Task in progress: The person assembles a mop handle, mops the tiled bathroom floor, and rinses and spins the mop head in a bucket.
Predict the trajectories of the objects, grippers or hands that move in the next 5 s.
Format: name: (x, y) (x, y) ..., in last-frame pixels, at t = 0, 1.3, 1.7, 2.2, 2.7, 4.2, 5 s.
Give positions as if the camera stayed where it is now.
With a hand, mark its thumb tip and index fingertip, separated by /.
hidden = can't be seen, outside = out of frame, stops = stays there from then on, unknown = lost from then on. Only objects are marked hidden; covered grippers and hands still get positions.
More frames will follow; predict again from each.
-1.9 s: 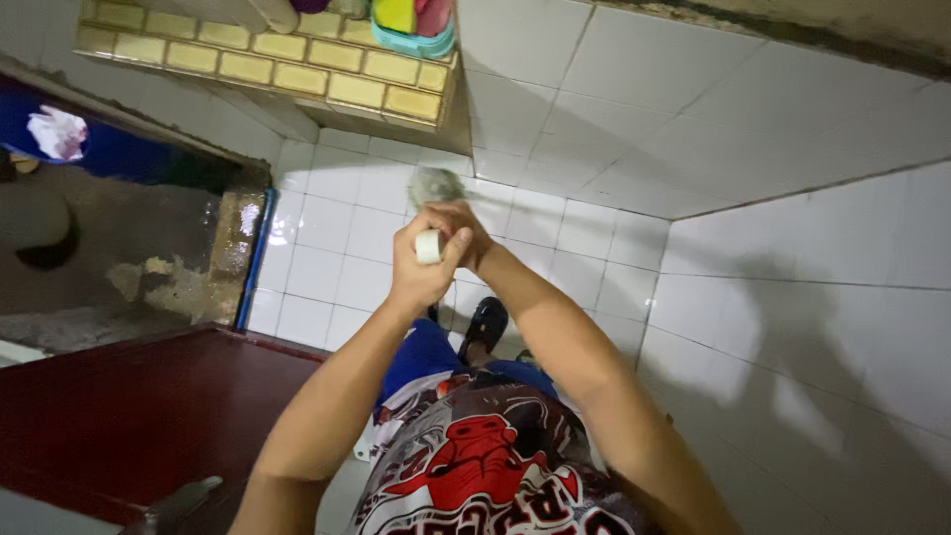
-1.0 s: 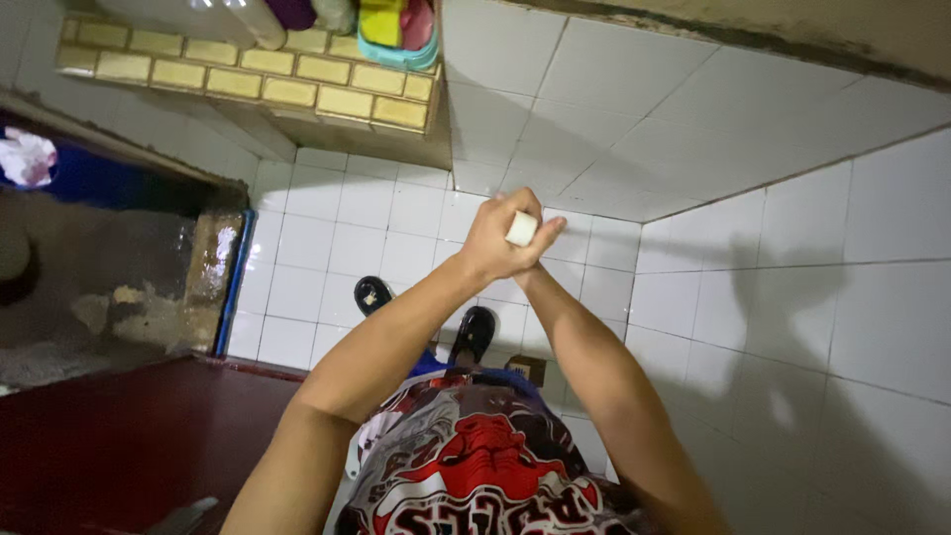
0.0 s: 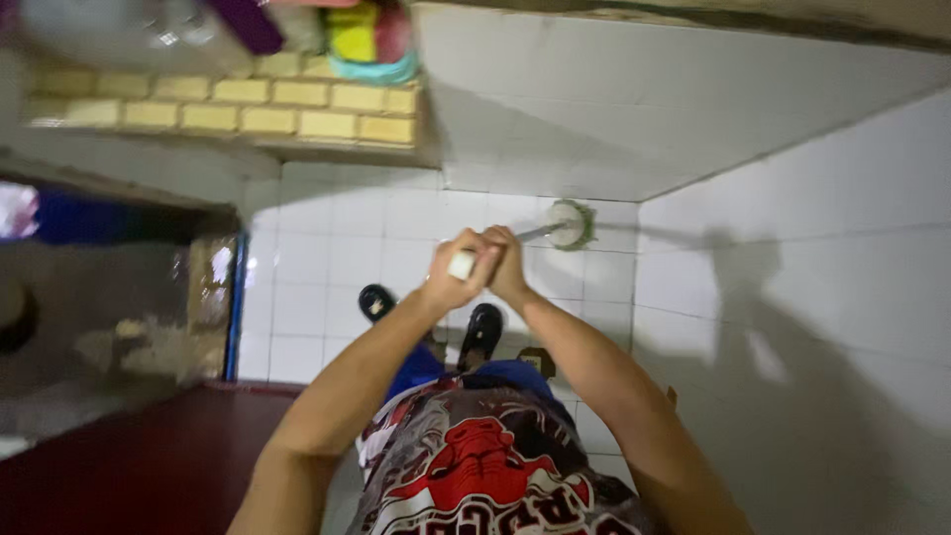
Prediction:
spin mop with round green head: (532, 233) (181, 236) (245, 217) (487, 225) (469, 224) (425, 301) (636, 324)
left hand: (496, 251)/(487, 252) (154, 219)/(144, 210) (235, 207)/(227, 207) (513, 221)/(504, 222) (492, 228)/(482, 236) (452, 288)/(438, 301) (666, 334)/(656, 340)
right hand: (465, 248)/(476, 251) (193, 229)/(202, 225) (236, 222)/(239, 219) (465, 229)/(456, 229) (425, 238)/(426, 239) (408, 292)/(406, 288) (593, 316)/(595, 309)

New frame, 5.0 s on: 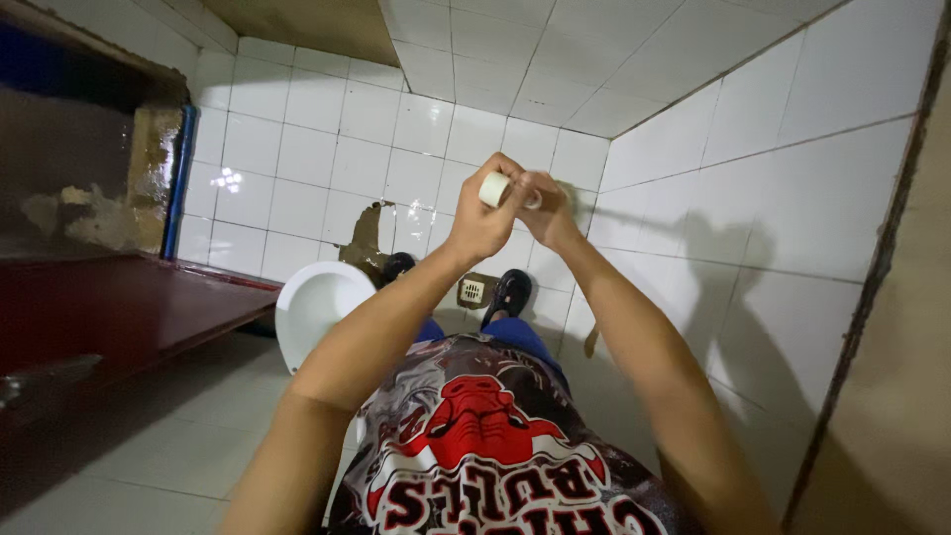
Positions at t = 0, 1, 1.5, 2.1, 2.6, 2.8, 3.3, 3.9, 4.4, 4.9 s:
spin mop with round green head: (526, 196) (406, 193) (480, 194) (229, 160) (419, 136) (432, 144) (188, 153) (397, 179) (476, 216) (335, 228)
left hand: (531, 184)/(523, 192) (417, 180)/(408, 188) (442, 192)/(439, 193) (155, 216)/(163, 222) (398, 186)/(392, 168) (414, 207)/(410, 176) (173, 169)/(166, 177) (406, 166)/(399, 162) (435, 191)/(422, 199) (364, 210)/(362, 216)
right hand: (501, 200)/(503, 193) (400, 199)/(405, 195) (437, 205)/(445, 194) (237, 214)/(243, 203) (423, 185)/(423, 175) (436, 192)/(439, 175) (224, 177)/(228, 184) (419, 195)/(423, 181) (415, 212)/(423, 206) (350, 229)/(355, 217)

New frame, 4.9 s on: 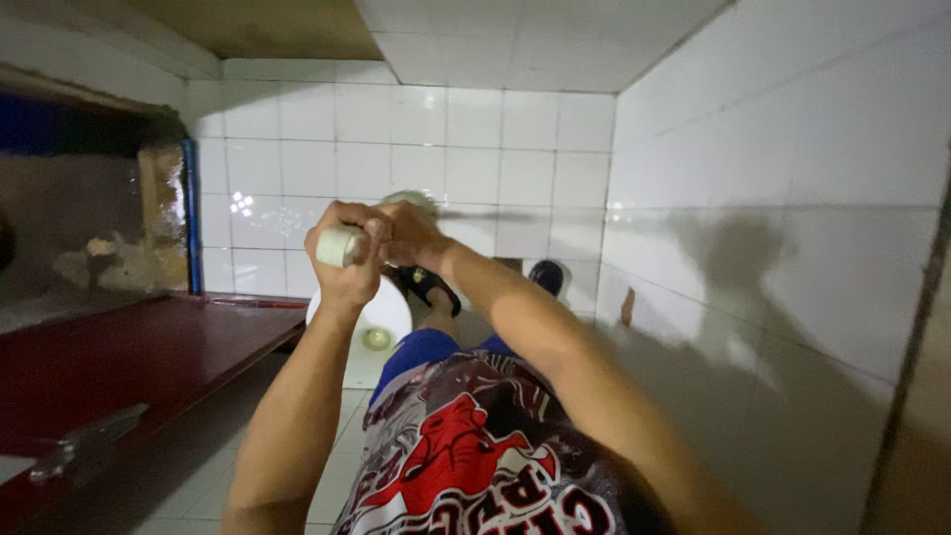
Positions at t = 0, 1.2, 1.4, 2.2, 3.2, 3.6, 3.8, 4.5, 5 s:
spin mop with round green head: (348, 245) (510, 130) (558, 131) (292, 141) (535, 254) (432, 221) (406, 196) (464, 213) (367, 180)
left hand: (374, 223)/(372, 229) (526, 171)/(519, 174) (572, 181)/(564, 180) (263, 215)/(254, 222) (538, 270)/(535, 265) (445, 236)/(438, 225) (394, 209)/(382, 203) (463, 198)/(457, 188) (357, 150)/(345, 134)
right hand: (363, 243)/(366, 229) (468, 201)/(471, 157) (525, 172)/(524, 150) (276, 203)/(282, 196) (526, 272)/(538, 265) (434, 212)/(444, 207) (411, 190)/(413, 196) (475, 234)/(484, 191) (370, 204)/(369, 163)

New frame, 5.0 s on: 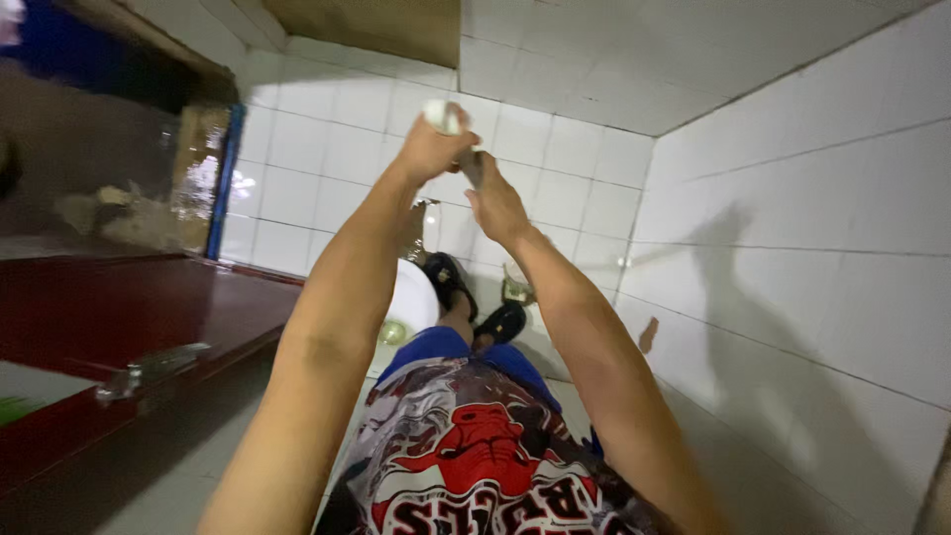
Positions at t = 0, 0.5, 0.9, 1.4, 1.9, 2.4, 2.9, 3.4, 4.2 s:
spin mop with round green head: (474, 171) (526, 243) (561, 280) (363, 196) (247, 191) (338, 144) (273, 216) (164, 240) (419, 142)
left hand: (478, 140)/(468, 124) (537, 158)/(532, 149) (558, 202)/(553, 196) (276, 167)/(270, 167) (314, 199)/(297, 211) (337, 114)/(344, 132) (280, 183)/(283, 200) (164, 243)/(165, 247) (406, 151)/(409, 159)
right hand: (468, 194)/(477, 155) (513, 193)/(523, 168) (545, 237)/(547, 227) (316, 204)/(302, 174) (291, 227)/(280, 215) (361, 178)/(353, 155) (284, 209)/(283, 225) (205, 280)/(202, 271) (412, 196)/(411, 184)

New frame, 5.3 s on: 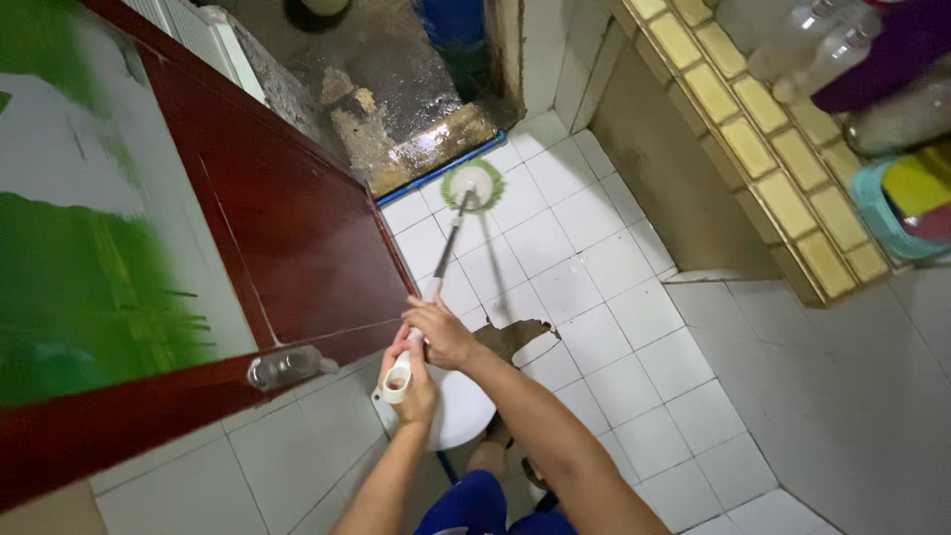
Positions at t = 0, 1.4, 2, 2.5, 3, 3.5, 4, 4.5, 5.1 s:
spin mop with round green head: (443, 265) (511, 234) (525, 233) (521, 249) (549, 267) (692, 439) (696, 458) (452, 303) (476, 352)
left hand: (422, 343)/(425, 345) (514, 330)/(509, 323) (515, 318)/(513, 303) (510, 349)/(502, 319) (527, 343)/(523, 321) (632, 455)/(628, 453) (665, 435)/(659, 429) (429, 332)/(427, 327) (513, 373)/(508, 370)
right hand: (408, 341)/(412, 332) (499, 322)/(496, 308) (499, 295)/(504, 297) (493, 335)/(498, 317) (511, 332)/(514, 320) (615, 436)/(614, 428) (636, 400)/(633, 400) (412, 306)/(419, 286) (483, 362)/(481, 336)

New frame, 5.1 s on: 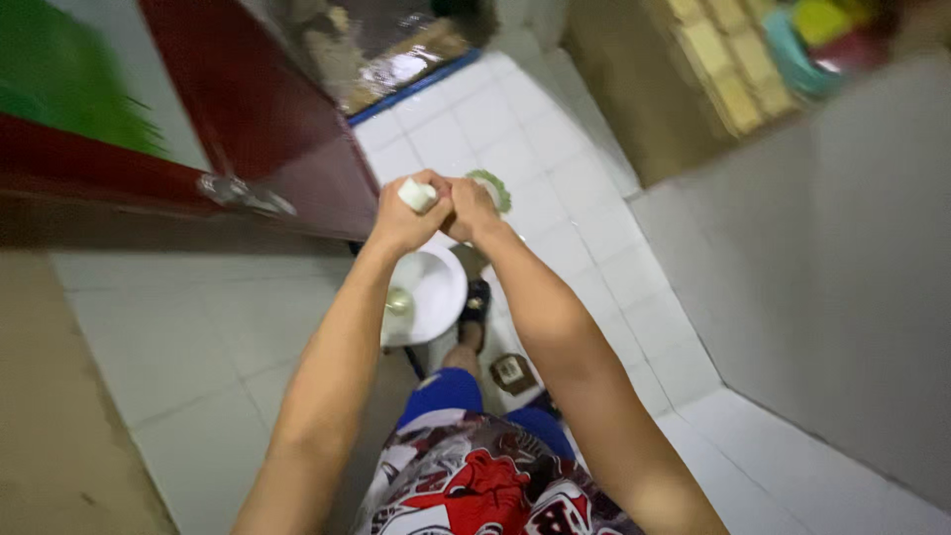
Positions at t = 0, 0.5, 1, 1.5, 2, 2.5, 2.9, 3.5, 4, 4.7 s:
spin mop with round green head: (422, 195) (698, 383) (582, 325) (610, 383) (538, 302) (679, 411) (666, 328) (714, 362) (639, 313) (684, 335)
left hand: (449, 200)/(446, 199) (678, 374)/(673, 368) (526, 341)/(528, 336) (549, 346)/(554, 342) (466, 284)/(469, 278) (639, 388)/(641, 382) (676, 369)/(682, 361) (755, 407)/(746, 394) (679, 385)/(674, 375) (680, 348)/(678, 339)
right hand: (432, 215)/(431, 194) (637, 350)/(640, 335) (504, 309)/(503, 294) (540, 331)/(543, 326) (464, 281)/(466, 255) (615, 371)/(619, 358) (606, 315)/(612, 305) (705, 346)/(699, 327) (602, 333)/(611, 333) (663, 314)/(655, 310)

